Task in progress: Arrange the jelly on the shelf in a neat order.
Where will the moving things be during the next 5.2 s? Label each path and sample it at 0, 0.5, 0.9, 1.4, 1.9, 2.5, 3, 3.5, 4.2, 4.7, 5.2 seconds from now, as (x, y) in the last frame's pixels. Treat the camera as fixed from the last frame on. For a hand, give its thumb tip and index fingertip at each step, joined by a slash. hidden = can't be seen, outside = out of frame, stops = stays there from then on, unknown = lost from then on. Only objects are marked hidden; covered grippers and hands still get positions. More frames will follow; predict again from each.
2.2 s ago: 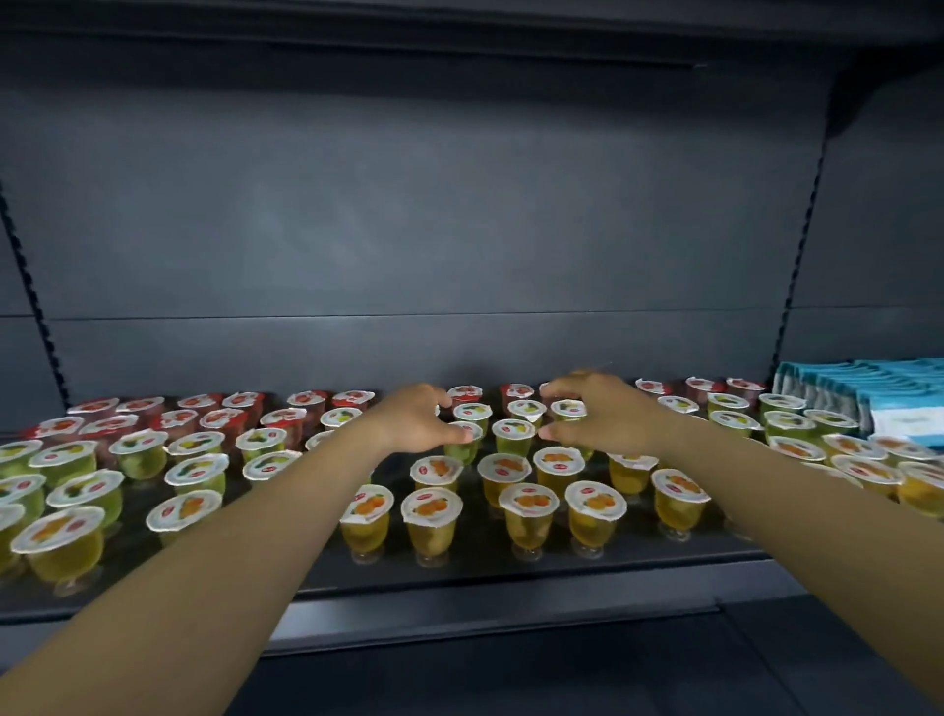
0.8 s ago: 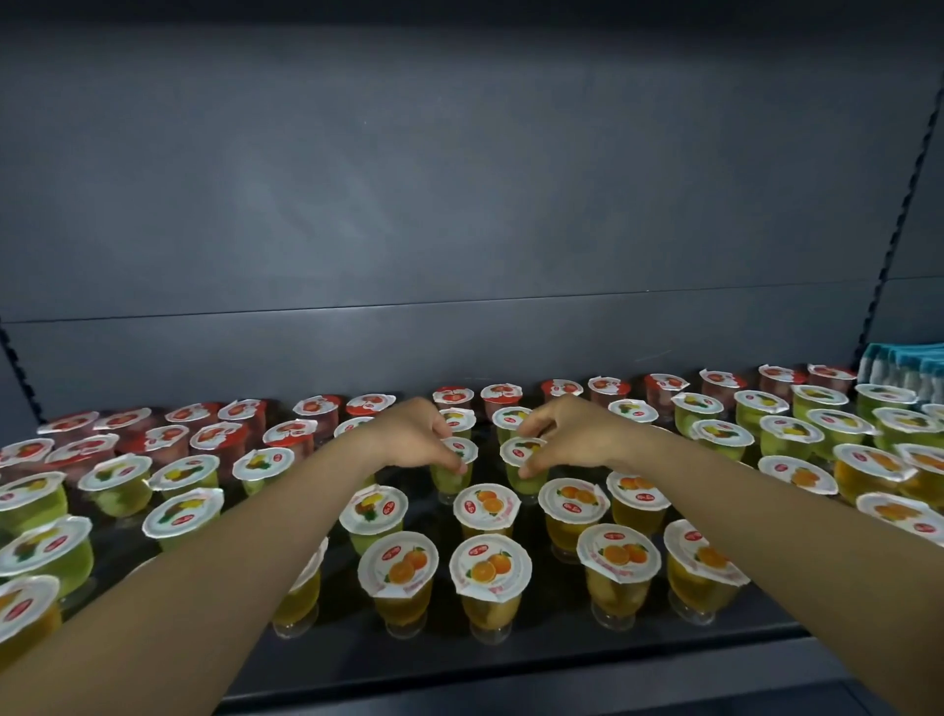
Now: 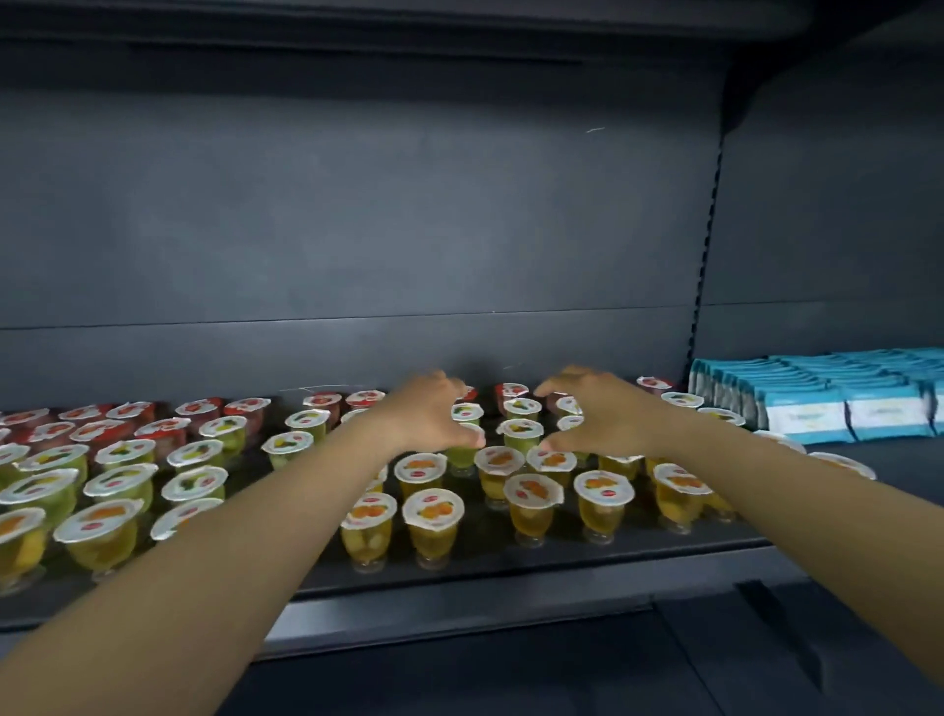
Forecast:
green jelly cup: (463, 446) (466, 443) (464, 443) (418, 441) (420, 440) hidden hidden hidden hidden hidden hidden
green jelly cup: (519, 438) (519, 438) (515, 434) (469, 441) (472, 441) hidden hidden hidden hidden hidden hidden
green jelly cup: hidden hidden hidden hidden hidden hidden hidden (596, 433) (561, 432) (536, 432) (545, 430)
green jelly cup: hidden hidden hidden hidden hidden hidden hidden (648, 424) (614, 423) (593, 428) (606, 428)
left hand: (486, 434)/(473, 381) (483, 437)/(471, 406) (473, 451)/(457, 435) (429, 442)/(418, 427) (437, 438)/(423, 412) (597, 443)/(555, 386) (673, 474)/(621, 409) (605, 424)/(585, 394) (565, 428)/(556, 409) (536, 431)/(527, 416) (589, 407)/(568, 365)
right hand: (536, 439)/(526, 385) (535, 427)/(528, 394) (513, 439)/(508, 417) (462, 442)/(465, 417) (477, 426)/(480, 404) (663, 449)/(641, 393) (790, 497)/(750, 429) (659, 422)/(635, 389) (611, 426)/(591, 397) (591, 436)/(571, 408) (642, 398)/(629, 374)

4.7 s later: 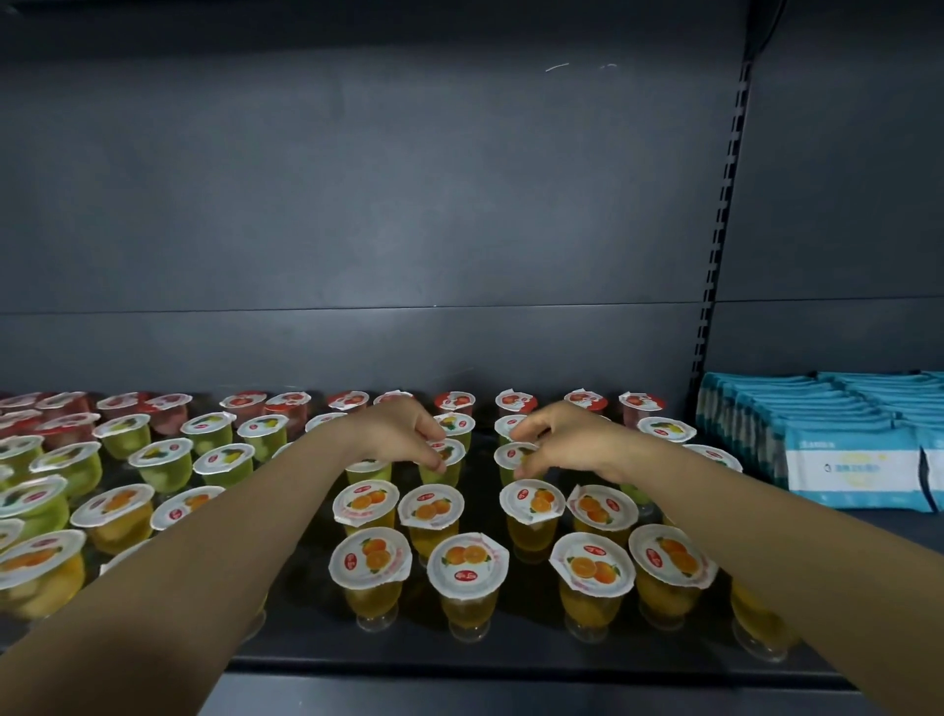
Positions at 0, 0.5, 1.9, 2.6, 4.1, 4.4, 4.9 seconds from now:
green jelly cup: (643, 478) (643, 478) (637, 470) (600, 469) hidden hidden hidden
green jelly cup: hidden (707, 481) (697, 469) (685, 470) hidden hidden hidden
left hand: (444, 461)/(447, 437) (489, 440)/(483, 379) (661, 472)/(643, 462) (620, 469)/(600, 456) outside outside outside
right hand: (515, 473)/(506, 432) (562, 434)/(561, 396) (699, 473)/(681, 438) (692, 480)/(671, 435) outside outside outside

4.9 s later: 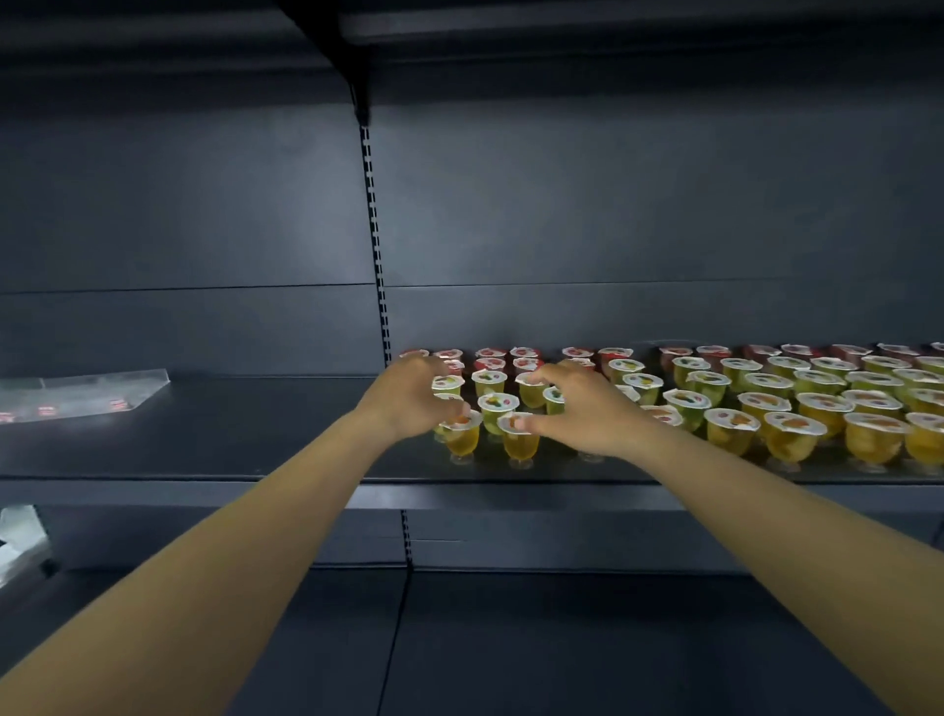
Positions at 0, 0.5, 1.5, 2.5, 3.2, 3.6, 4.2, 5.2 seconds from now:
green jelly cup: hidden (441, 409) (441, 413) (394, 406) stops
green jelly cup: (499, 410) (494, 409) (490, 405) (440, 410) stops
green jelly cup: hidden hidden hidden hidden hidden (544, 398) (564, 400) (488, 397)
green jelly cup: hidden hidden hidden hidden hidden hidden (615, 401) (537, 405)
left hand: (470, 401)/(454, 366) (438, 400)/(442, 383) (435, 421)/(445, 395) (397, 413)/(397, 390) (403, 403)/(416, 356) (495, 391)/(504, 343) (576, 398)/(578, 373) (496, 397)/(500, 378)
right hand: (510, 418)/(519, 371) (485, 407)/(485, 383) (484, 407)/(481, 389) (432, 409)/(434, 388) (476, 383)/(485, 344) (568, 390)/(570, 349) (608, 402)/(598, 374) (536, 406)/(531, 381)

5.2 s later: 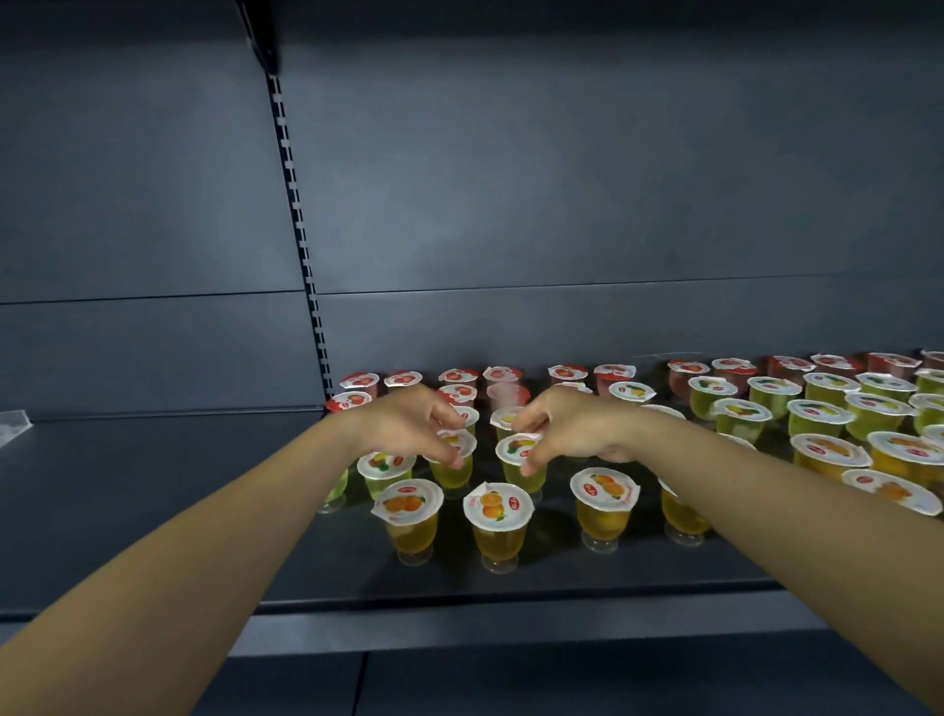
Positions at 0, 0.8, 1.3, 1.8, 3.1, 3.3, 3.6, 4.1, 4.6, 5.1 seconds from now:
green jelly cup: hidden hidden hidden (814, 497) (682, 418) (620, 433) (601, 450) (601, 453) (601, 453) hidden
orange jelly cup: hidden hidden hidden outside (764, 421) (706, 437) (693, 449) (694, 453) (702, 456) hidden
left hand: (463, 455)/(469, 422) (497, 427)/(486, 375) (629, 484)/(618, 387) (787, 503)/(740, 401) (692, 410)/(686, 386) (631, 427)/(624, 399) (612, 448)/(603, 427) (613, 452)/(601, 425) (664, 417)/(635, 390) outside/(902, 361)
right hand: (521, 466)/(512, 424) (562, 431)/(556, 375) (770, 506)/(742, 392) outside/(912, 413) (757, 415)/(731, 381) (698, 433)/(676, 402) (678, 450)/(661, 422) (682, 454)/(662, 423) (745, 429)/(720, 393) outside

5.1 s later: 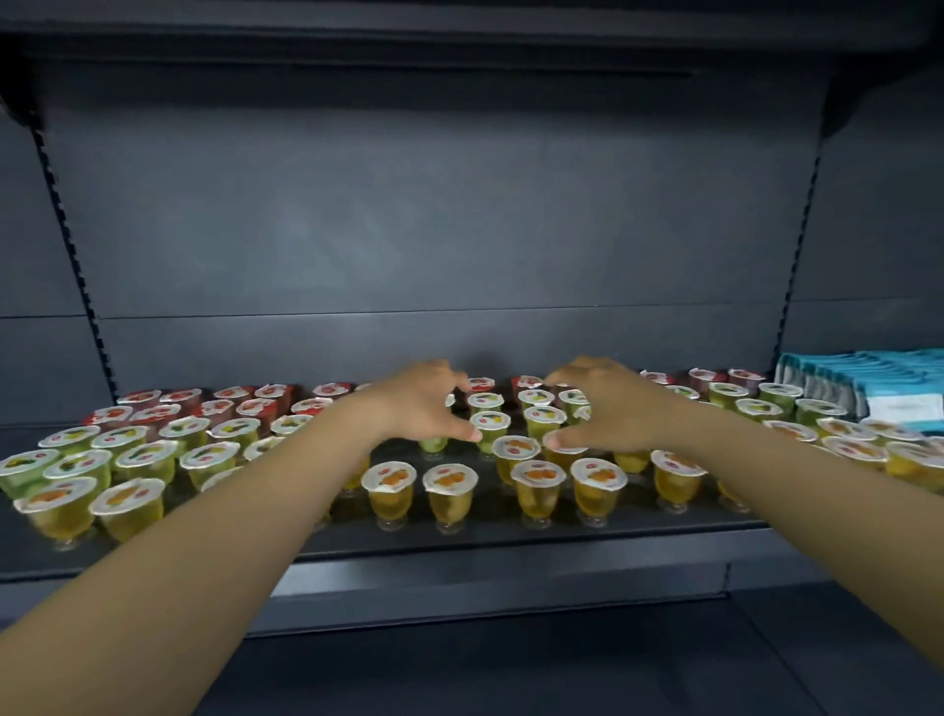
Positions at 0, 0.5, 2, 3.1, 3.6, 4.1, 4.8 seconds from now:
orange jelly cup: (516, 456) (520, 454) (428, 452) hidden hidden hidden hidden
orange jelly cup: (566, 450) (572, 450) (495, 456) hidden hidden hidden hidden
orange jelly cup: hidden hidden hidden (679, 459) (656, 451) (640, 445) (621, 447)
left hand: (483, 426)/(475, 378) (541, 437)/(514, 412) (439, 446)/(434, 435) (630, 454)/(597, 386) (685, 470)/(659, 400) (644, 448)/(631, 410) (632, 444)/(617, 419)
right hand: (541, 436)/(537, 373) (563, 441)/(560, 407) (488, 452)/(487, 424) (717, 460)/(699, 388) (818, 469)/(792, 403) (700, 445)/(667, 414) (680, 442)/(655, 419)

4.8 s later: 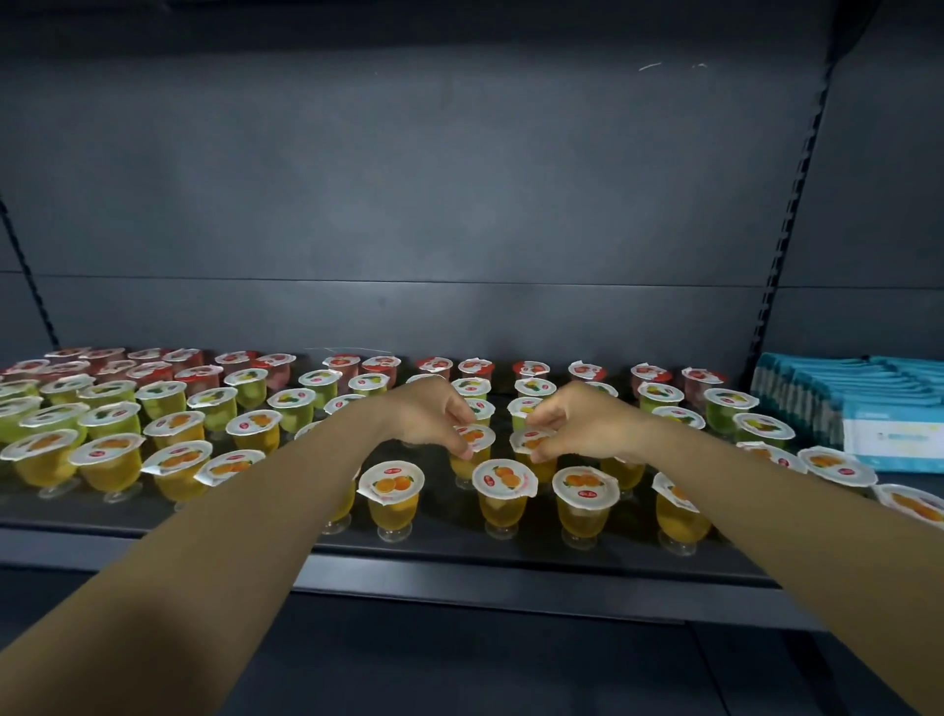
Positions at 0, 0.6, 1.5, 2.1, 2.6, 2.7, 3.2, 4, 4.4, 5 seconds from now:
orange jelly cup: (470, 449) (391, 442) hidden hidden hidden hidden hidden hidden hidden hidden
orange jelly cup: (535, 453) (451, 454) hidden hidden hidden hidden (463, 458) (463, 458) hidden hidden
orange jelly cup: hidden hidden (619, 464) (631, 456) (627, 454) (618, 451) (542, 445) (530, 446) hidden hidden
orange jelly cup: hidden hidden hidden (691, 458) (685, 455) (681, 451) (621, 456) (624, 462) (624, 462) hidden
left hand: (474, 448)/(480, 416) (393, 444)/(399, 422) (582, 433)/(586, 371) (643, 459)/(618, 446) (635, 449)/(620, 430) (625, 443)/(612, 427) (546, 441)/(537, 416) (569, 423)/(556, 382) (716, 430)/(701, 364) (803, 467)/(754, 461)
right hand: (529, 451)/(519, 420) (441, 453)/(448, 423) (651, 443)/(650, 369) (688, 458)/(664, 423) (681, 458)/(656, 419) (674, 452)/(651, 412) (614, 452)/(597, 412) (639, 438)/(621, 394) (782, 434)/(761, 370) (837, 474)/(818, 459)

